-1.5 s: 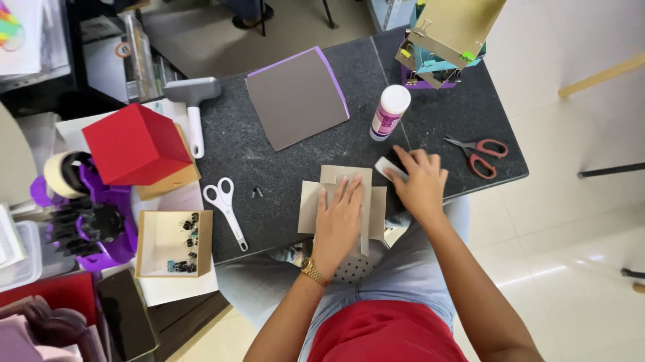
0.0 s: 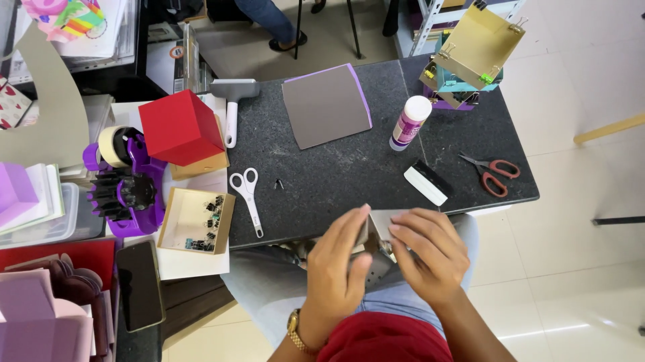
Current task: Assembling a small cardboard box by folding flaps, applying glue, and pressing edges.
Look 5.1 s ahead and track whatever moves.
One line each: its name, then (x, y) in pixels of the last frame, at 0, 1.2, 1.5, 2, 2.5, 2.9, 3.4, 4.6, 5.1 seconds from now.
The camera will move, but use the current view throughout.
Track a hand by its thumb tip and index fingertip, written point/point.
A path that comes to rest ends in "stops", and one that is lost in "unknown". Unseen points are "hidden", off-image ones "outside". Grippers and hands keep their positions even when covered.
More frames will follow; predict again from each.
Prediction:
gray-beige cardboard box blank: (375, 233) (391, 223) (394, 215) (390, 250) (412, 262) (408, 233) (405, 246) (387, 246) (413, 231)
left hand: (364, 255)/(367, 209) (394, 264)/(379, 236) (369, 276)/(364, 253) (359, 294)/(334, 275) (350, 313)/(355, 296) (390, 308)/(351, 235) (364, 297)/(360, 262) (357, 302)/(364, 293) (367, 343)/(384, 261)
right hand: (393, 234)/(392, 229) (398, 273)/(404, 254) (405, 280)/(431, 246) (414, 269)/(442, 228) (460, 247)/(455, 247) (415, 249)/(412, 241) (498, 250)/(507, 199) (441, 285)/(449, 266) (446, 277)/(457, 263)

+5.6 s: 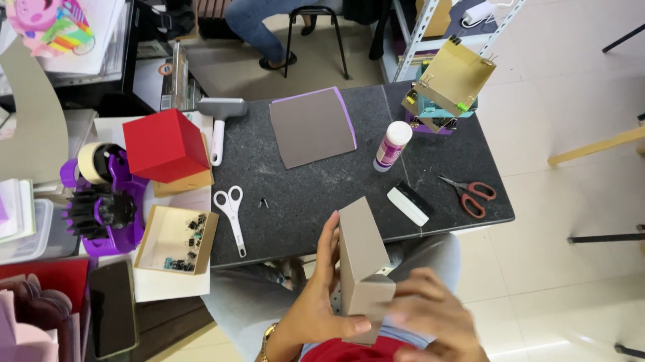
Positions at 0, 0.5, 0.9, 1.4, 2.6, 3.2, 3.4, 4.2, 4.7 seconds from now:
gray-beige cardboard box blank: (361, 269) (364, 269) (358, 259) (359, 256) (355, 297) (356, 294) (369, 293) (374, 295) (366, 288)
left hand: (371, 322)/(333, 213) (381, 314)/(358, 251) (373, 311)/(358, 238) (365, 306)/(361, 236) (376, 322)/(364, 266) (372, 324)/(352, 276) (383, 331)/(358, 285) (398, 338)/(404, 317) (406, 343)/(399, 306)
right hand: (392, 359)/(387, 317) (397, 318)/(401, 272) (391, 314)/(394, 289) (391, 307)/(392, 291) (379, 291)/(375, 285) (370, 322)/(370, 302) (384, 327)/(388, 307) (425, 337)/(443, 319) (420, 334)/(430, 315)

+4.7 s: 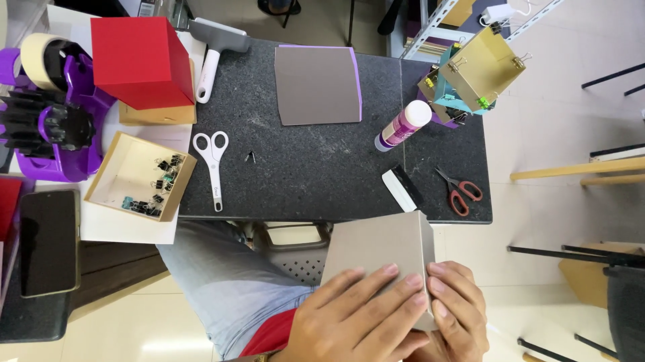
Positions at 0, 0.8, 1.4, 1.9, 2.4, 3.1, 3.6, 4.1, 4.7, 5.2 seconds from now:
gray-beige cardboard box blank: (379, 269) (402, 299) (411, 301) (406, 290) (382, 275) (359, 275) (373, 265) (341, 250) (313, 196) (305, 192)
left hand: (430, 337)/(424, 296) (388, 350)/(405, 259) outside/(404, 250) (428, 342)/(409, 268) (359, 268)/(379, 241) (352, 242)/(367, 232) (352, 252)/(368, 243) (343, 218)/(347, 204) (350, 234)/(347, 202) (322, 223)/(332, 211)
right hand: (425, 324)/(441, 307) (467, 322)/(467, 315) (459, 309)/(461, 303) (424, 286)/(429, 281) (401, 261)/(414, 254) (374, 235)/(374, 234) (388, 250)/(374, 247) (354, 217)/(360, 217) (372, 215)/(378, 188) (347, 212)/(342, 208)

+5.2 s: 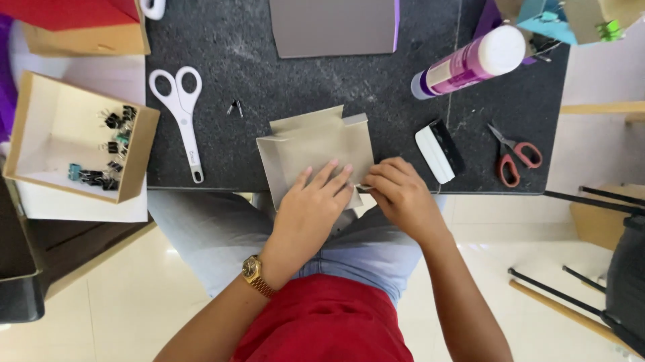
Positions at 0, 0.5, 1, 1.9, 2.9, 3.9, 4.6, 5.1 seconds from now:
gray-beige cardboard box blank: (314, 159) (314, 162) (315, 161) (314, 158) (320, 160) (320, 167) (321, 164) (331, 169)
black and white scraper: (439, 151) (439, 151) (439, 151) (439, 151) (439, 151) (424, 155) (439, 172) (407, 171)
left hand: (336, 202)/(350, 187) (339, 203)/(352, 186) (338, 203)/(352, 186) (336, 203)/(353, 186) (342, 204)/(358, 186) (346, 231)/(364, 181) (342, 234)/(366, 181) (373, 195)/(373, 167)
right hand: (368, 187)/(363, 183) (366, 181)/(362, 181) (367, 180)/(367, 168) (367, 178)/(376, 162) (377, 207)/(364, 181) (416, 158)/(436, 150) (429, 177)/(448, 170) (391, 165)/(409, 145)

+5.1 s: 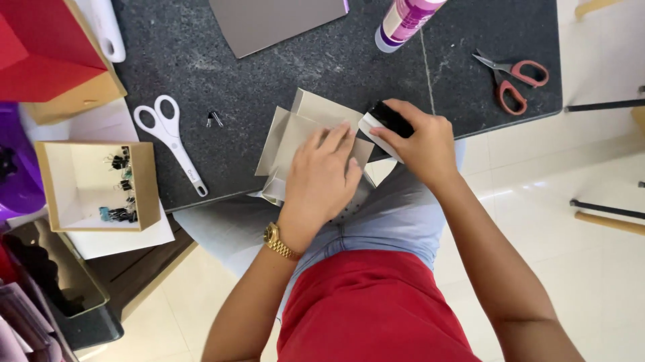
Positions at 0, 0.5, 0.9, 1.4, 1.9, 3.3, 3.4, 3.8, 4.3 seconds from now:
gray-beige cardboard box blank: (310, 149) (317, 147) (318, 146) (319, 152) (313, 159) (378, 247) (378, 242) (401, 280) (395, 329)
black and white scraper: (386, 129) (376, 117) (374, 100) (382, 94) (427, 116) stops
left hand: (356, 162)/(352, 135) (344, 170)/(351, 131) (344, 172)/(350, 129) (350, 177)/(351, 134) (355, 132)/(343, 102) (422, 318)/(399, 295) (409, 311)/(396, 298) (308, 274)/(328, 271) (329, 282)/(346, 281)
right hand: (372, 128)/(385, 102) (367, 130)/(373, 101) (370, 115)/(373, 86) (379, 107)/(384, 75) (387, 154)/(393, 152) (411, 319)/(418, 297) (402, 306)/(418, 300) (552, 238)/(523, 194) (417, 136)/(438, 92)

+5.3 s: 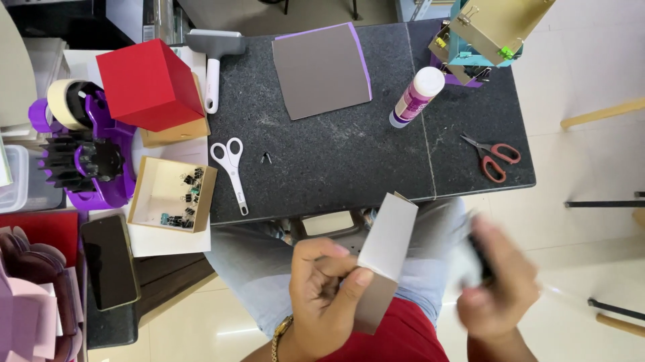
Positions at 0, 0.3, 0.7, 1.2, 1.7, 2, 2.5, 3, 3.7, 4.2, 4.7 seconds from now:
gray-beige cardboard box blank: (383, 261) (351, 209) (335, 213) (342, 222) (332, 209) (339, 200) (347, 198) (344, 204) stops
black and white scraper: (476, 259) (429, 160) (431, 162) stops
purple and white glue bottle: (416, 98) (416, 98) (414, 96) (419, 89) (431, 96) (474, 154) (476, 274) (481, 288) (483, 288) (483, 283) (493, 282)
left hand: (364, 270)/(345, 256) (343, 224)/(334, 200) (320, 224)/(330, 211) (334, 240)/(323, 216) (328, 238)/(313, 223) (342, 234)/(315, 210) (372, 257)/(356, 239) (373, 263)/(354, 243) (375, 266)/(352, 245) (377, 266)/(352, 248) (377, 268)/(352, 252)
right hand: (470, 290)/(482, 229) (416, 165)/(441, 140) (394, 113)/(412, 82) (400, 94)/(423, 80) (414, 99)/(453, 85) (452, 169)/(451, 127) (435, 271)/(458, 253) (437, 287)/(475, 264) (438, 281)/(477, 266) (439, 277)/(467, 255) (452, 275)/(485, 262)

